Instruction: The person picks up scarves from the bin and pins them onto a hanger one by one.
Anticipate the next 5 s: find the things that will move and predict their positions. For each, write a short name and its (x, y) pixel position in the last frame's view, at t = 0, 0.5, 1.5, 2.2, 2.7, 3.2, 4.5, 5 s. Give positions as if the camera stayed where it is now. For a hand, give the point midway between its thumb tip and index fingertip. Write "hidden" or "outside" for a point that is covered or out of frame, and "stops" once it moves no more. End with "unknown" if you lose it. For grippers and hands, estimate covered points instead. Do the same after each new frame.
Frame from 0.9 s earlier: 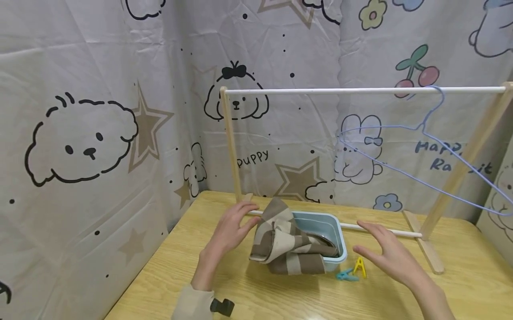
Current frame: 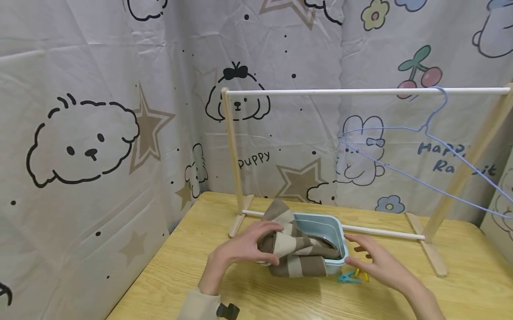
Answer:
brown plaid scarf: (293, 244) (294, 245) (297, 244) (299, 242) (297, 236) (290, 221) (288, 214) (280, 216)
left hand: (280, 242) (282, 245) (278, 233) (265, 211) (254, 181) (244, 152) (249, 126) (248, 129)
right hand: (342, 243) (338, 247) (338, 248) (338, 248) (338, 248) (338, 249) (411, 185) (484, 161)

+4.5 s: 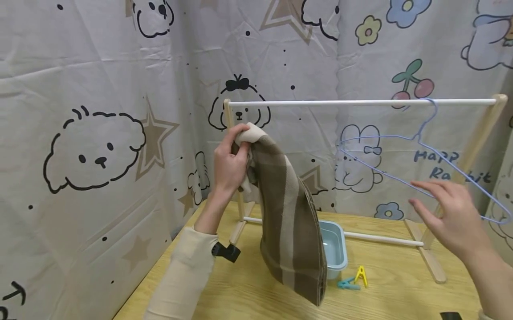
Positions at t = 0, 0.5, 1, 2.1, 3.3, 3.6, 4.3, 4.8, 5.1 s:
brown plaid scarf: (287, 218) (280, 220) (280, 221) (294, 218) (307, 249) (309, 252) (315, 232) (308, 252) (316, 268)
blue wire hanger: (418, 141) (418, 141) (411, 138) (337, 144) (305, 159) (289, 179) (279, 214) (294, 199) (309, 184)
left hand: (250, 134) (249, 137) (248, 136) (259, 128) (304, 170) (309, 174) (274, 147) (296, 178) (295, 193)
right hand: (404, 190) (473, 166) (455, 173) (386, 185) (361, 202) (352, 218) (343, 252) (352, 239) (362, 229)

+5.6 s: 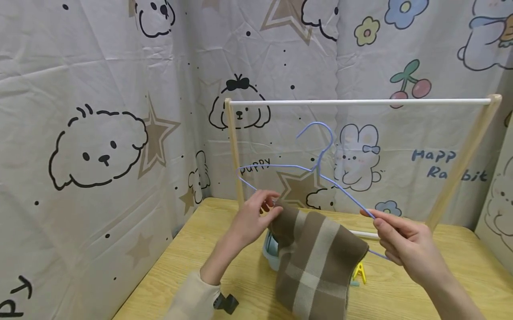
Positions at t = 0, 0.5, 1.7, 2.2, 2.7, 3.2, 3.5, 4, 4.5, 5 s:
brown plaid scarf: (317, 260) (313, 254) (286, 244) (292, 248) (300, 262) (305, 258) (305, 256) (305, 245) (308, 243) (309, 242)
blue wire hanger: (317, 172) (317, 169) (308, 172) (298, 180) (284, 180) (296, 181) (301, 180) (313, 180) (316, 178) (317, 170)
left hand: (280, 201) (289, 193) (324, 225) (311, 208) (324, 225) (272, 215) (273, 212) (257, 193) (254, 190) (247, 190)
right hand: (366, 217) (365, 215) (355, 216) (345, 220) (330, 214) (338, 225) (339, 233) (357, 233) (363, 226) (374, 206)

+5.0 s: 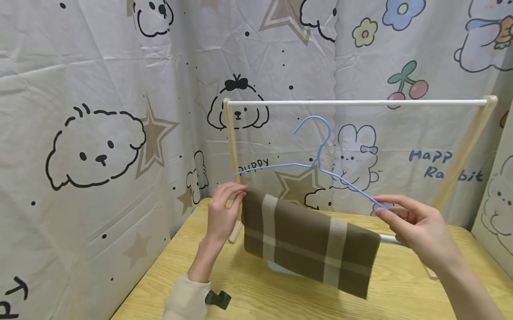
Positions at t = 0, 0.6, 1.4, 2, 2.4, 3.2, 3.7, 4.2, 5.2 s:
brown plaid scarf: (307, 242) (304, 245) (301, 245) (294, 234) (294, 233) (292, 232) (293, 232) (295, 234) (300, 221)
blue wire hanger: (316, 170) (309, 176) (303, 173) (288, 160) (288, 159) (286, 159) (286, 159) (289, 160) (292, 147)
yellow clothespin: (357, 271) (357, 271) (357, 271) (357, 271) (357, 271) (355, 269) (359, 272) (370, 253) (364, 216)
left hand: (246, 190) (249, 182) (243, 182) (232, 177) (232, 177) (232, 178) (233, 179) (234, 179) (237, 171)
right hand: (372, 206) (370, 209) (373, 207) (373, 223) (357, 244) (353, 267) (355, 274) (365, 254) (365, 218)

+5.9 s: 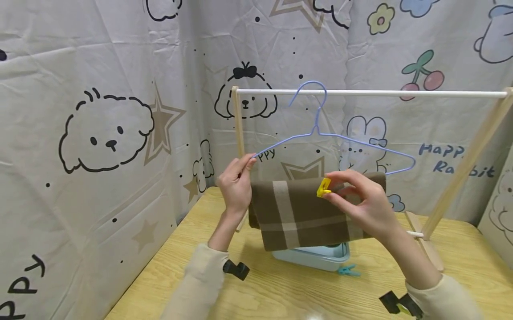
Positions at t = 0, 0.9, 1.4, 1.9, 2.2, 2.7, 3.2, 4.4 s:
blue wire hanger: (315, 134) (320, 135) (321, 135) (326, 138) (321, 139) (317, 142) (319, 143) (323, 145)
yellow clothespin: (324, 188) (276, 181) (269, 181) (269, 187) (267, 186) (266, 188) (268, 190) (273, 191)
teal clothespin: (347, 271) (347, 271) (347, 271) (347, 271) (347, 271) (347, 271) (347, 271) (360, 267)
left hand: (256, 158) (261, 159) (260, 160) (264, 162) (262, 164) (260, 167) (262, 167) (265, 170)
right hand: (324, 190) (277, 177) (269, 175) (268, 180) (276, 186) (321, 230) (350, 251) (362, 262)

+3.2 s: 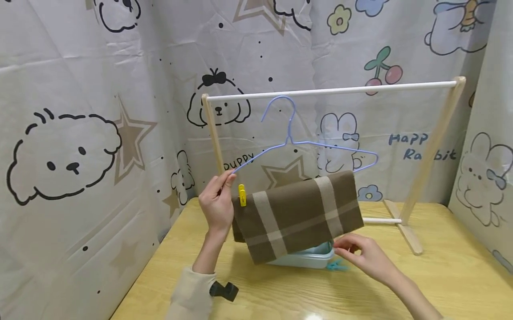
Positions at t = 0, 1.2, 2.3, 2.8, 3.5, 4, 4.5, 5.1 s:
brown plaid scarf: (297, 216) (299, 218) (300, 223) (302, 224) (304, 226) (304, 187) (310, 219) (312, 227)
blue wire hanger: (289, 144) (293, 146) (292, 150) (295, 151) (304, 155) (282, 121) (309, 142) (318, 154)
yellow clothespin: (242, 196) (246, 197) (246, 200) (248, 201) (252, 202) (244, 184) (254, 193) (259, 198)
teal clothespin: (336, 266) (344, 261) (374, 205) (356, 183) (344, 184) (340, 197) (353, 180) (351, 187)
left hand: (235, 173) (239, 175) (240, 179) (242, 179) (244, 180) (233, 168) (248, 173) (252, 177)
right hand: (331, 246) (344, 255) (375, 202) (356, 181) (340, 177) (336, 191) (352, 176) (346, 180)

